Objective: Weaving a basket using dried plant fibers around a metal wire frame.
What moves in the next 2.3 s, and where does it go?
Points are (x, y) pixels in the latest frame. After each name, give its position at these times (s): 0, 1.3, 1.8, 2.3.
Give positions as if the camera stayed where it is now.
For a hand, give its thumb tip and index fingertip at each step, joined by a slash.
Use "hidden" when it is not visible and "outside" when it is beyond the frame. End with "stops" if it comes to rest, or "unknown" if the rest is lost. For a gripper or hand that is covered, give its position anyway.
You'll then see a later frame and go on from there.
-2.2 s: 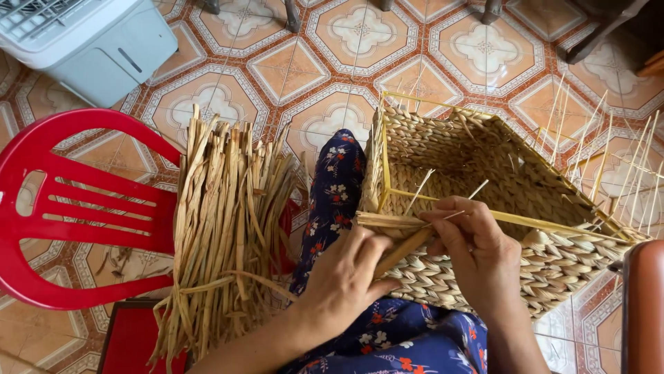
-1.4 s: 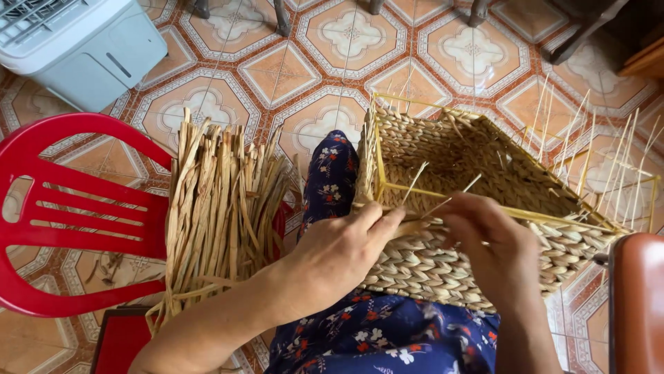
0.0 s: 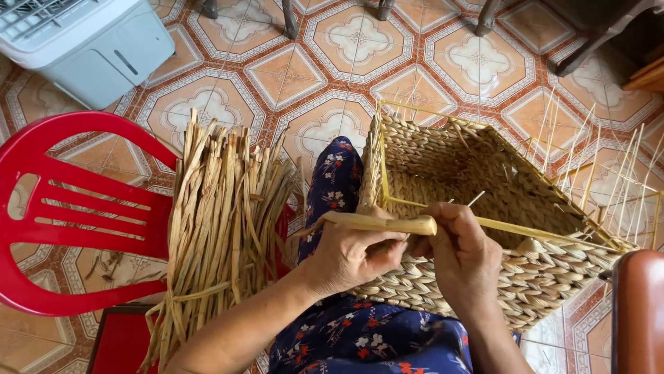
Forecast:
thick dried fiber strand: (373, 222) (399, 241) (396, 240) (367, 270)
left hand: (402, 246)/(405, 234) (386, 248)/(380, 232) (374, 247)/(374, 240) (382, 220)/(389, 204)
right hand: (432, 223)/(428, 212) (412, 246)/(411, 221) (404, 227)/(407, 222) (404, 256)/(397, 214)

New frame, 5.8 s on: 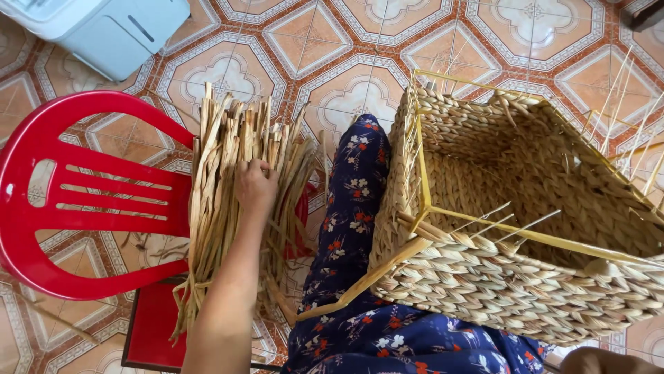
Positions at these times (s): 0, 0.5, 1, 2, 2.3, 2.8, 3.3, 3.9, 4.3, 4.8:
woven basket on wire frame: (508, 218) (508, 218) (508, 218) (513, 213) (515, 214) (519, 215) (518, 213) (514, 220) (508, 217) (521, 211)
long dried fiber strand: hidden (225, 192) (120, 171) (278, 238) (283, 228) (292, 233) (288, 222) (270, 207) (277, 217) (317, 187)
left hand: (273, 174)/(265, 171) (190, 145)/(186, 144) outside (387, 218)/(390, 200) (389, 212)/(390, 200) (401, 221)/(397, 211) (411, 217)/(406, 205) (394, 210)/(397, 197) (402, 229)/(402, 214) (333, 204)/(338, 184)

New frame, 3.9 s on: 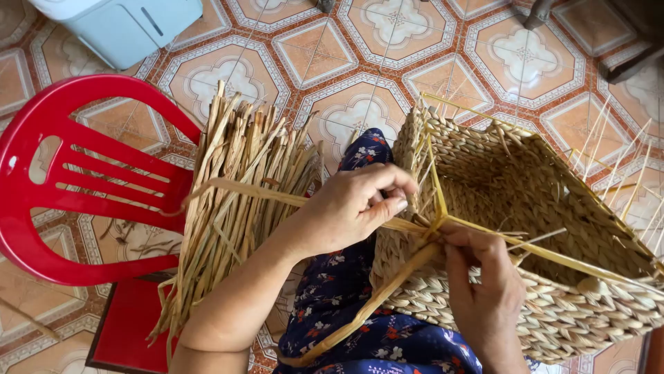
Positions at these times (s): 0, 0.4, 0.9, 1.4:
woven basket on wire frame: (519, 234) (514, 230) (529, 224) (541, 232)
thick dried fiber strand: (371, 305) (371, 305) (371, 305) (418, 252)
long dried fiber strand: (290, 199) (294, 210) (337, 184) (296, 257)
left hand: (410, 213)/(414, 201) (415, 232)/(416, 218) (351, 202)/(357, 184) (395, 258)/(387, 242)
right hand: (453, 243)/(460, 237) (455, 246)/(465, 232) (523, 279)/(529, 272) (451, 260)/(464, 248)

